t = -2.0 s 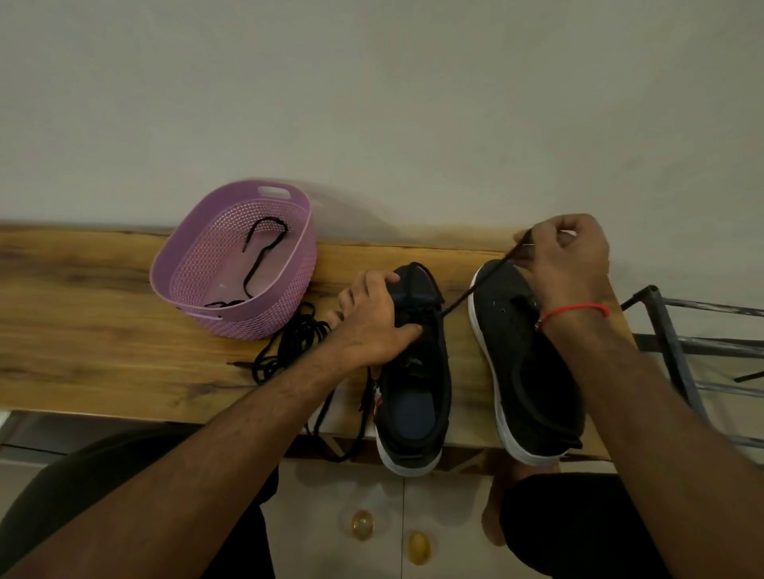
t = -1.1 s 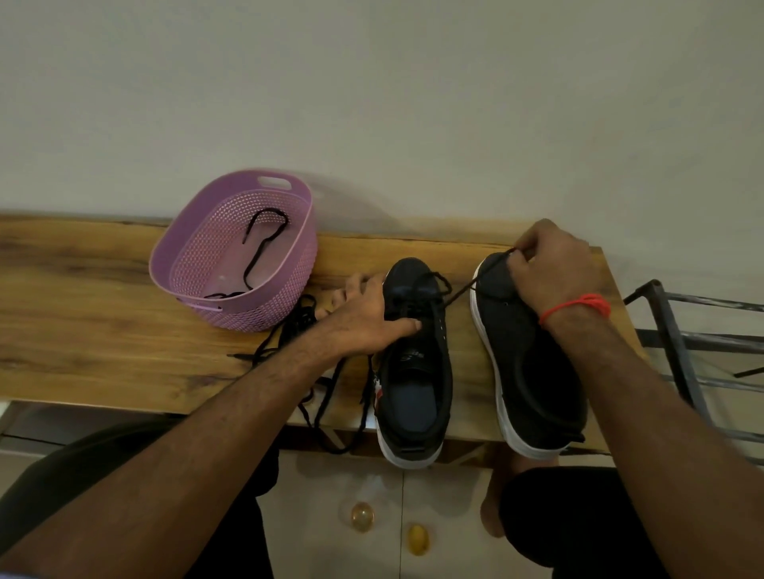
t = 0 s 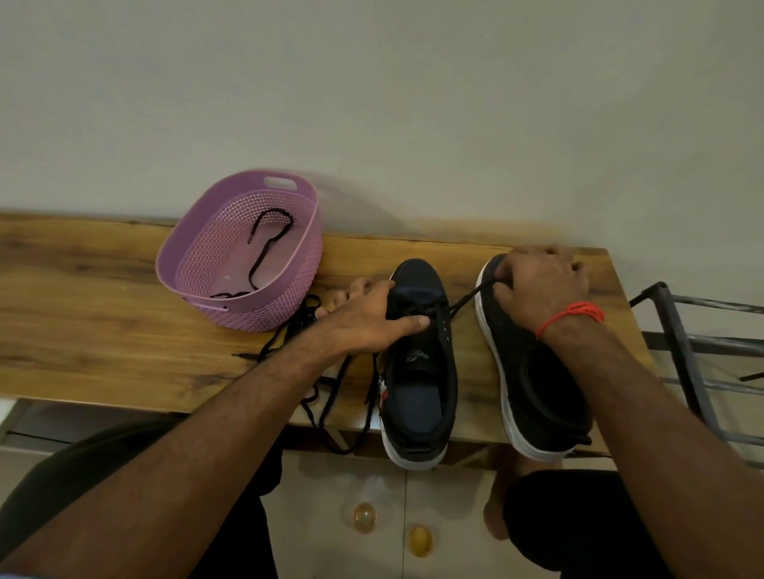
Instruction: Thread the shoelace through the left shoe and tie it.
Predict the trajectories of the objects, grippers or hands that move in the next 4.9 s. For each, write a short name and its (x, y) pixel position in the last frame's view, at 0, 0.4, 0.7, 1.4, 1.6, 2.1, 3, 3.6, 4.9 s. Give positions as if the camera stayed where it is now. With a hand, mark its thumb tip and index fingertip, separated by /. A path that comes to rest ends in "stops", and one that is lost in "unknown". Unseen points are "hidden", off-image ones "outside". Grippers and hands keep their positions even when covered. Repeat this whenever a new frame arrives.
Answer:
black shoelace: (468, 296) (446, 312) (444, 311) (419, 308) (421, 307) (453, 277) outside hidden (587, 214)
left hand: (424, 318)/(396, 281) (395, 313)/(392, 312) (399, 306)/(391, 305) (378, 299)/(381, 308) (388, 286)/(398, 285) (388, 159)/(418, 198) unknown
right hand: (497, 285)/(497, 280) (451, 312)/(457, 312) (447, 312)/(448, 303) (458, 300)/(458, 300) (450, 271)/(452, 277) (475, 168)/(448, 191) unknown

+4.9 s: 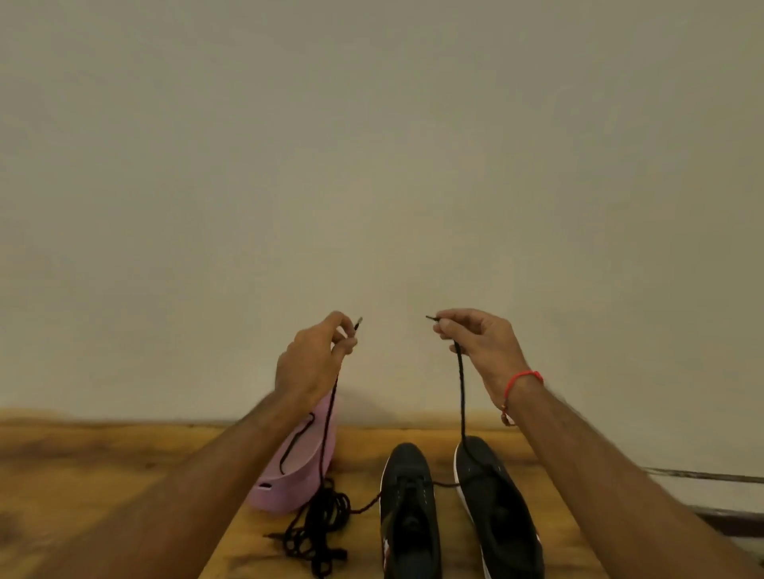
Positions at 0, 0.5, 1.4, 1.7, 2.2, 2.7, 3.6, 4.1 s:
black shoelace: (462, 412) (431, 478) (398, 488) (398, 488) (397, 488) (396, 478) (394, 467) (385, 433)
left hand: (354, 333)/(354, 331) (377, 470)/(371, 470) (385, 487)/(393, 489) (385, 487)/(393, 489) (392, 488)/(395, 490) (389, 472)/(388, 478) (394, 479)/(404, 484) (373, 427)/(382, 422)
right hand: (442, 325)/(438, 317) (428, 450)/(426, 453) (399, 485)/(398, 483) (399, 486)/(399, 486) (399, 488)/(401, 485) (402, 469)/(403, 466) (397, 449)/(394, 441) (396, 456)/(392, 457)

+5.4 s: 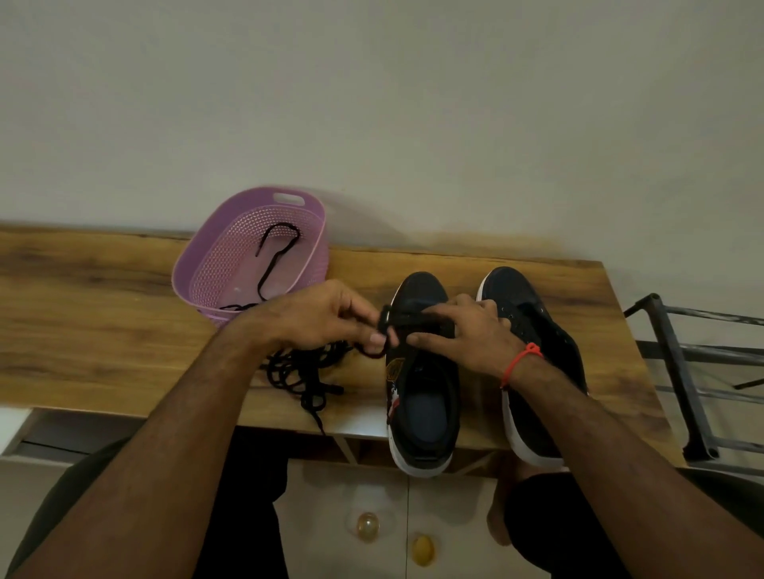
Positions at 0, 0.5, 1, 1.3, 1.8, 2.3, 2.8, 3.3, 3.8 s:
black shoelace: (384, 328) (387, 340) (385, 336) (400, 299) (374, 312) (393, 332) (393, 340) (440, 333) (452, 332)
left hand: (378, 341)/(397, 338) (356, 411)/(387, 423) (364, 352)/(361, 337) (393, 300)/(394, 298) (375, 257)/(386, 236) (400, 277)/(413, 263) (409, 275)/(422, 271) (440, 335)/(437, 329) (447, 335)/(442, 326)
right hand: (408, 337)/(412, 317) (443, 341)/(412, 313) (432, 314)/(415, 313) (419, 318)/(406, 293) (429, 295)/(421, 299) (427, 341)/(444, 329) (448, 328)/(448, 343) (457, 330)/(455, 347) (459, 324)/(453, 336)

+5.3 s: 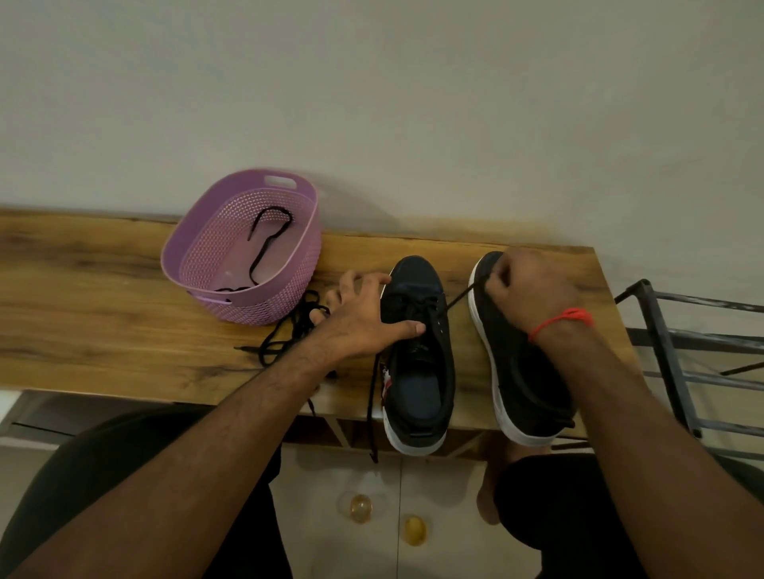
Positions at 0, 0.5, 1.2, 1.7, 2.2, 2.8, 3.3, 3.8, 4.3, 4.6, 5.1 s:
black shoelace: (456, 300) (456, 306) (420, 312) (420, 312) (421, 311) (431, 314) (531, 259) (685, 42) outside outside hidden
left hand: (421, 328)/(390, 276) (423, 328)/(391, 282) (401, 311)/(399, 315) (405, 308)/(402, 311) (394, 310)/(396, 309) (392, 266)/(411, 265) (421, 176)/(479, 107) unknown
right hand: (493, 271)/(496, 275) (489, 282)/(490, 282) (433, 314)/(432, 306) (431, 320)/(442, 323) (459, 299)/(469, 306) (501, 281)/(465, 252) (549, 101)/(577, 29) unknown

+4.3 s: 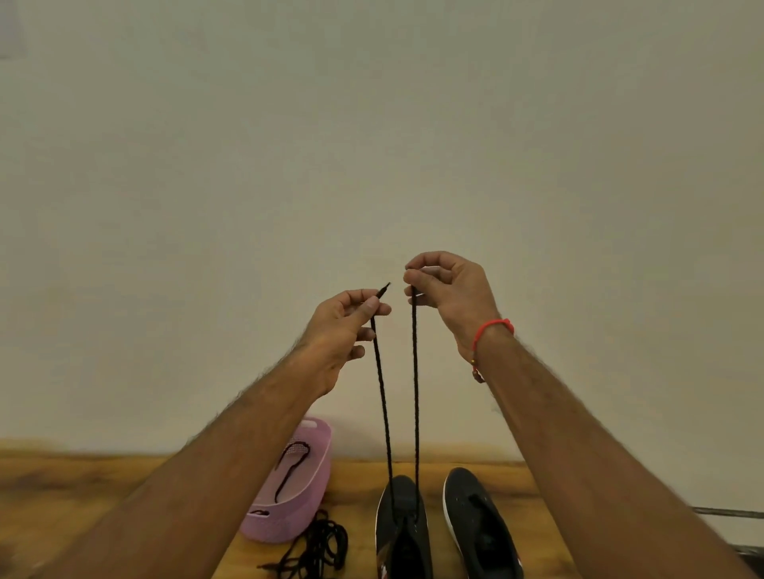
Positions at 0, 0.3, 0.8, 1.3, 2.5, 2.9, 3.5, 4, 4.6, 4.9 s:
black shoelace: (415, 388) (414, 383) (407, 376) (416, 385) (402, 517) (393, 523) (391, 524) (367, 518) (370, 523) (375, 513)
left hand: (375, 298)/(381, 295) (384, 280)/(384, 281) (392, 258)/(388, 260) (363, 278)/(363, 278) (397, 512)/(392, 532) (384, 515)/(393, 523) (387, 520)/(392, 522) (356, 463)/(361, 471) (369, 462)/(367, 475) (369, 494)/(366, 500)
right hand: (407, 278)/(408, 271) (409, 275)/(411, 268) (402, 256)/(402, 255) (411, 274)/(411, 272) (407, 514)/(405, 521) (393, 523)/(395, 524) (394, 521)/(396, 518) (387, 514)/(387, 503) (393, 523)/(390, 504) (394, 525)/(391, 509)

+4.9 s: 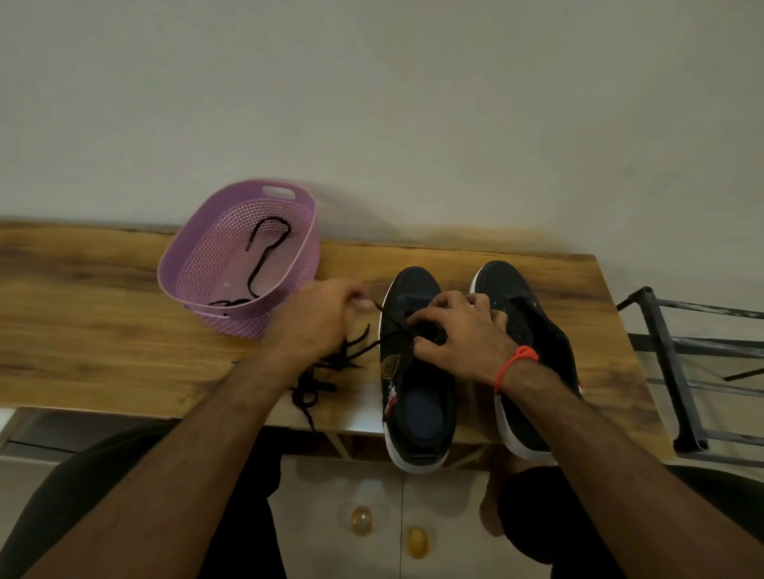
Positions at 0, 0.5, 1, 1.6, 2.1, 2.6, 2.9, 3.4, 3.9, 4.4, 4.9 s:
black shoelace: (382, 325) (369, 345) (393, 303) (417, 294) (440, 240) (392, 271) (384, 327) (439, 334) (442, 333) (442, 335) (438, 330)
left hand: (373, 300)/(369, 308) (366, 343)/(358, 359) (400, 307)/(399, 301) (397, 295)/(412, 287) (320, 222)/(332, 207) (348, 242)/(362, 237) (406, 293)/(401, 280) (434, 337)/(429, 327) (437, 334)/(428, 326) (437, 337)/(431, 328) (435, 342)/(434, 331)
right hand: (408, 339)/(404, 315) (410, 329)/(407, 313) (393, 327)/(388, 304) (411, 297)/(398, 288) (504, 260)/(482, 261) (421, 312)/(429, 247) (416, 348)/(432, 322) (452, 337)/(437, 340) (452, 338)/(443, 338) (449, 338)/(440, 336) (443, 327)/(442, 332)

